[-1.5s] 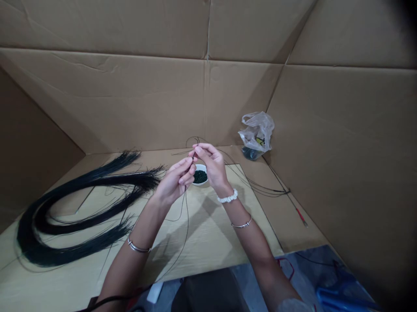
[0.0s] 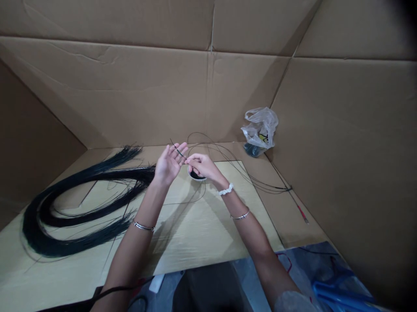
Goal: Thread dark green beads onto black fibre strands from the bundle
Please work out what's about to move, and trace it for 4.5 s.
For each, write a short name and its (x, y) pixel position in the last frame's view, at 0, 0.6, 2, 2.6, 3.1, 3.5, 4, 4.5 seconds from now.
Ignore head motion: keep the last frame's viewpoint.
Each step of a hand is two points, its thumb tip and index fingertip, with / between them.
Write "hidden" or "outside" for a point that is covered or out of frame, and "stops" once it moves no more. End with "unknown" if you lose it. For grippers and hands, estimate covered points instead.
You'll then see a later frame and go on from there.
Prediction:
black fibre strand with green beads: (179, 153) (181, 152) (177, 153) (173, 153) (176, 151) (175, 153) (171, 151) (189, 140)
left hand: (171, 143)/(177, 145) (172, 150)/(172, 140) (166, 150)/(167, 148) (166, 146)/(167, 145) (164, 146)/(168, 150) (168, 144)/(168, 146) (166, 143)/(166, 143) (164, 139)/(172, 141)
right hand: (187, 160)/(185, 164) (187, 156)/(185, 160) (184, 158)/(184, 164) (180, 162)/(178, 165) (185, 159)/(182, 164) (185, 161)/(182, 164) (186, 160)/(183, 163) (200, 149)/(197, 151)

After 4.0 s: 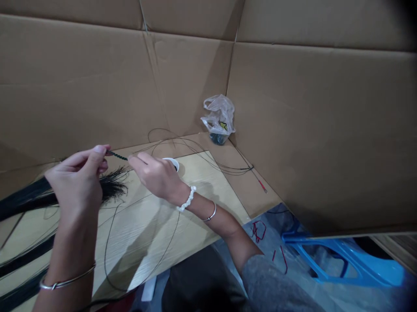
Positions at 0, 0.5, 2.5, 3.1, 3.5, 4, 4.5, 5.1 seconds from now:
black fibre strand with green beads: (119, 156) (138, 141) (244, 173) (239, 174) stops
left hand: (106, 149)/(107, 149) (100, 145)/(117, 144) (183, 147)/(179, 138) (207, 200)/(211, 190) (206, 203)/(209, 194) stops
right hand: (135, 164)/(135, 168) (149, 149)/(149, 151) (255, 182)/(250, 176) (252, 182)/(250, 174) (252, 182)/(250, 174) stops

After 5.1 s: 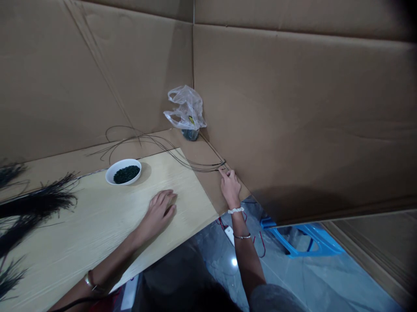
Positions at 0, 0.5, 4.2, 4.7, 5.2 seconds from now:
right hand: (224, 178)/(220, 169) (224, 178)/(218, 170) outside outside outside

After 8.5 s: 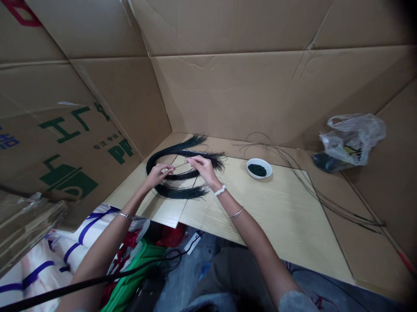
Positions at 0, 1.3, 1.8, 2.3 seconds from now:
thin black fibre strand: (180, 165) (167, 173) (157, 200) (265, 166)
left hand: (174, 170)/(173, 172) (155, 175)/(144, 172) (153, 172)/(145, 167) (153, 172)/(144, 167)
right hand: (188, 160)/(186, 161) (172, 173)/(168, 174) (165, 204)/(157, 207) (293, 161)/(291, 161)

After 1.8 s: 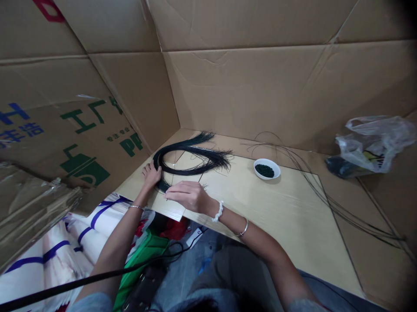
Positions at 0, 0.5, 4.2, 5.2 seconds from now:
thin black fibre strand: (164, 192) (277, 165) (269, 175) (291, 141)
right hand: (172, 197)/(164, 199) (308, 161)/(306, 160) (289, 154)/(280, 157) (297, 139)/(291, 139)

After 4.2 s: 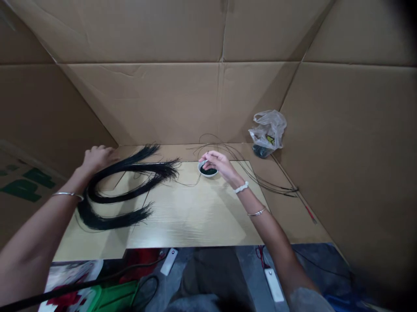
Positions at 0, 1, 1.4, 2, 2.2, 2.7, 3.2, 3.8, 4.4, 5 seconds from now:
thin black fibre strand: (197, 177) (197, 145) (199, 146) (197, 146) (197, 146) (196, 144) (194, 145) (196, 147) (194, 150) (193, 152)
right hand: (206, 155)/(205, 158) (199, 143)/(197, 143) (203, 142)/(203, 143) (198, 144)/(199, 147) (199, 142)/(200, 146) (205, 164)/(206, 167) (205, 166)/(206, 169) (208, 139)/(202, 142) (203, 141)/(198, 146) (201, 144)/(198, 148)

